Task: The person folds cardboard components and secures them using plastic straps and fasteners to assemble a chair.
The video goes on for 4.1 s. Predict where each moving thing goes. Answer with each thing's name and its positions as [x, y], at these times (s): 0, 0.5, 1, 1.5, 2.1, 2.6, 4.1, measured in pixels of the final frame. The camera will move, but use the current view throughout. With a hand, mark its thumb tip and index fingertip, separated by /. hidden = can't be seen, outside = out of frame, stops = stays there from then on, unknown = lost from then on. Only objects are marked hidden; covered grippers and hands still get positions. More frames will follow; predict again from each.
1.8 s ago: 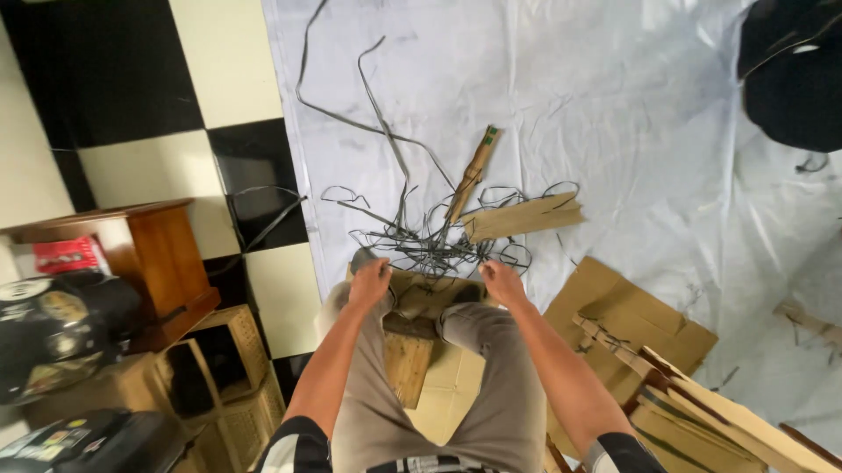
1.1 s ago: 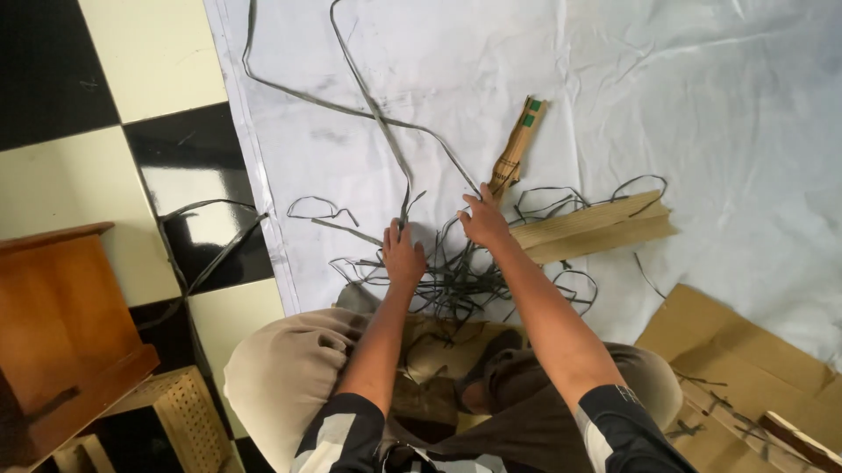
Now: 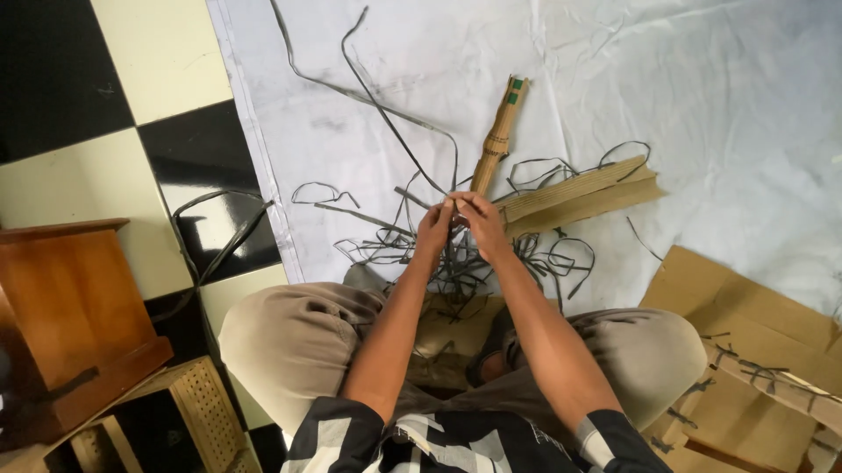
dark grey plastic strap: [382, 108] [363, 113] [340, 130] [253, 154] [363, 140] [385, 141] [390, 169]
dark grey plastic strap: [395, 129] [349, 137] [356, 145] [301, 138] [376, 147] [391, 151] [393, 180]
left hand: [450, 200]/[453, 206] [376, 199]/[386, 195] [370, 173]/[393, 169] [262, 148]/[285, 132] [394, 147]/[410, 148] [411, 167]/[416, 169] [411, 177]/[407, 178]
right hand: [456, 198]/[451, 194] [446, 233]/[447, 223] [454, 192]/[451, 184] [513, 186]/[514, 193] [478, 234]/[484, 228] [489, 194]/[484, 194] [502, 218]/[502, 218]

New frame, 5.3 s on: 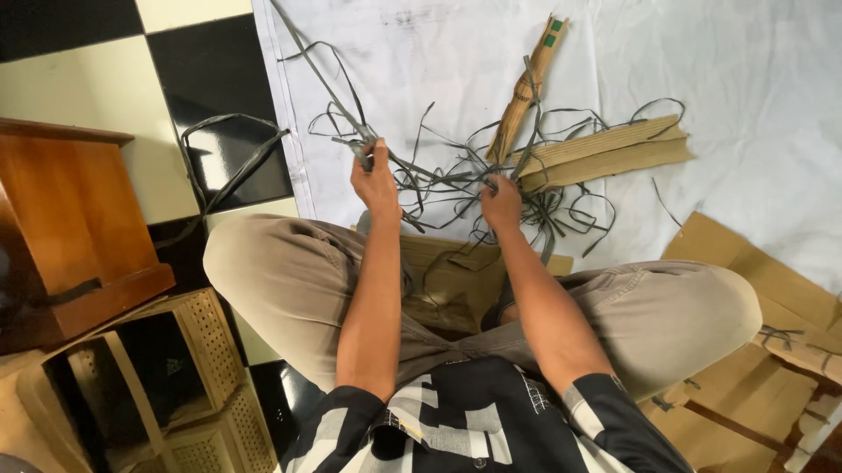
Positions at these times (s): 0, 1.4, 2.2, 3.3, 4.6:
dark grey plastic strap: [368, 142] [491, 229] outside outside outside
dark grey plastic strap: [372, 147] [510, 237] outside outside outside
left hand: [383, 142]/[381, 142] [504, 244]/[526, 245] outside outside outside
right hand: [485, 186]/[490, 176] [554, 303]/[542, 311] outside outside outside

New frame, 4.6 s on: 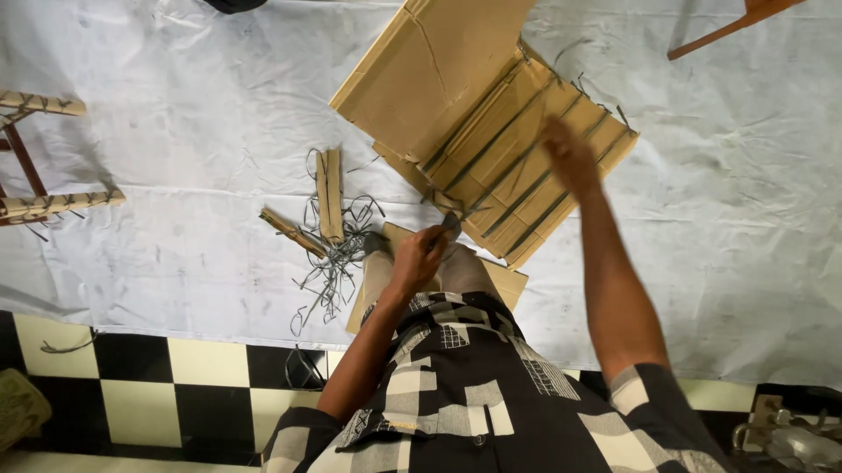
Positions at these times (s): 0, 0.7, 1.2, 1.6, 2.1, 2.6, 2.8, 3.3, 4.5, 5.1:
dark grey plastic strap: [450, 223] [435, 200] [553, 8] [719, 28] [619, 139] [583, 137] [571, 139] [539, 164] [502, 225] [501, 227]
dark grey plastic strap: [516, 164] [592, 189] stops
left hand: [448, 239]/[451, 232] [353, 234]/[354, 231] [401, 81]/[415, 83] [583, 40]/[588, 42] [559, 135]/[568, 130] [494, 149]/[506, 148] [479, 147]/[488, 146] [472, 162]/[480, 171] [477, 269]/[477, 255] [472, 237]/[482, 240]
right hand: [542, 141]/[546, 113] [526, 187]/[530, 185] [617, 161]/[602, 173] [671, 157]/[651, 149] [592, 181]/[595, 163] [544, 190]/[545, 169] [535, 192]/[539, 169] [499, 215]/[490, 199] [496, 227]/[478, 230] [502, 232]/[505, 233]

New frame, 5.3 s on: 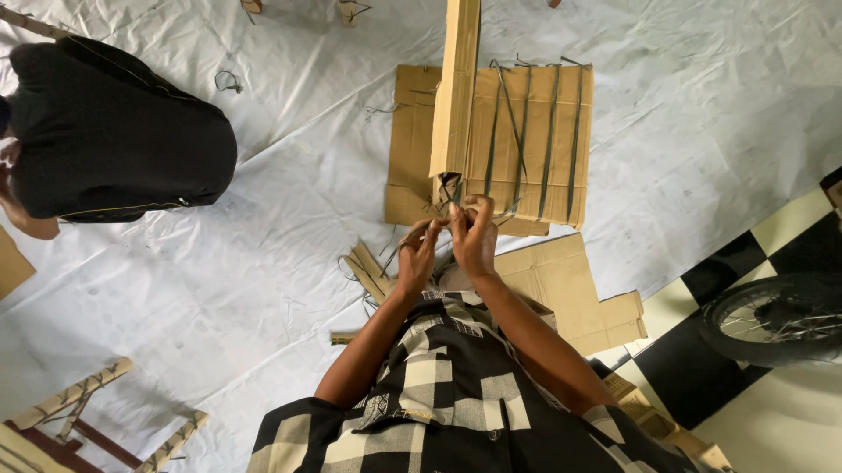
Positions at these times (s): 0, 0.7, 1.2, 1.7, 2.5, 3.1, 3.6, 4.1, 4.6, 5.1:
dark grey plastic strap: [447, 200] [446, 206] [446, 197] [447, 196] [442, 209] [441, 208] [424, 217] [395, 230] [371, 227] [361, 224]
left hand: [438, 221]/[448, 221] [445, 213]/[452, 211] [442, 197]/[448, 198] [448, 206]/[452, 194] [411, 203]/[427, 206] [376, 172]/[391, 184] [351, 179]/[367, 197] [301, 205]/[315, 217] [301, 241]/[320, 253] [356, 229]/[354, 226]
right hand: [454, 206]/[464, 202] [448, 220]/[447, 212] [450, 208]/[456, 220] [451, 210]/[459, 217] [446, 223]/[446, 211] [460, 211]/[457, 215] [433, 224]/[438, 228] [397, 237]/[391, 236] [379, 225]/[377, 224] [374, 221]/[375, 220]

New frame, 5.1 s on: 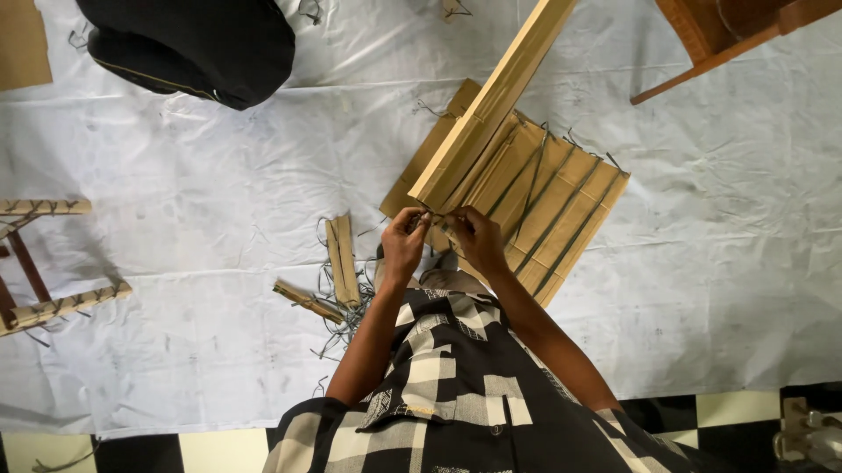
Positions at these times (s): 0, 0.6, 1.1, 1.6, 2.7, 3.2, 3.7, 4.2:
dark grey plastic strap: [435, 214] [447, 219] [470, 225] [479, 226] [486, 225] [487, 228] [483, 227] [479, 228]
left hand: [429, 216]/[428, 213] [461, 222]/[460, 219] [481, 238]/[484, 227] [487, 250]/[488, 245] [502, 238]/[499, 232] [499, 245]/[497, 238] [487, 230]/[485, 229] [476, 231]/[474, 228]
right hand: [449, 218]/[448, 217] [457, 237]/[455, 230] [491, 240]/[487, 234] [505, 252]/[500, 236] [507, 245]/[507, 238] [506, 243]/[505, 241] [520, 238]/[523, 229] [522, 243]/[523, 235]

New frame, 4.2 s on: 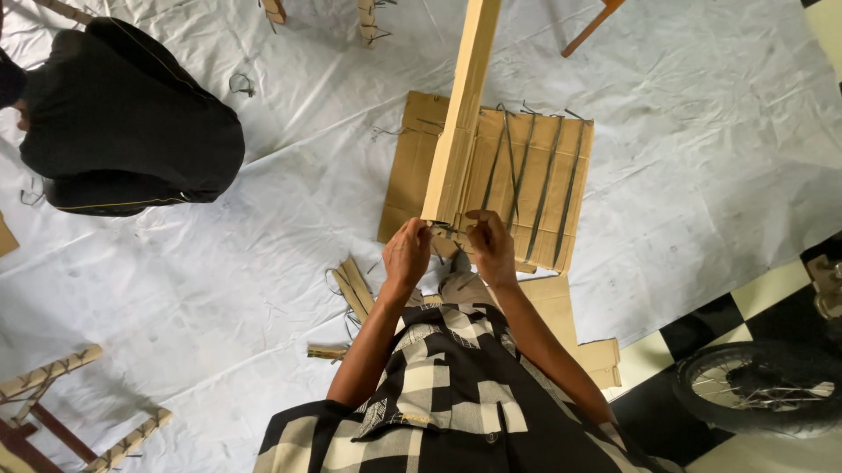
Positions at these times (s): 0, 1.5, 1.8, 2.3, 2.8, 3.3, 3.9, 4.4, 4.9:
dark grey plastic strap: [445, 227] [433, 236] [434, 243] [428, 124] stops
dark grey plastic strap: [512, 164] [512, 164] [512, 164] [512, 164] [512, 164] [509, 147] [523, 147] [508, 212] [510, 162]
left hand: [428, 234]/[425, 232] [430, 235]/[424, 240] [427, 237]/[420, 241] [432, 239]/[424, 245] [451, 275]/[446, 274] [463, 271]/[459, 271] [498, 224]/[499, 216] [481, 242]/[479, 238] [404, 224]/[411, 223]
right hand: [470, 230]/[468, 222] [443, 247]/[450, 249] [455, 264]/[461, 264] [481, 272]/[483, 274] [513, 240]/[514, 236] [505, 214]/[502, 212] [524, 178]/[521, 176] [532, 202]/[525, 193] [548, 153]/[549, 154]

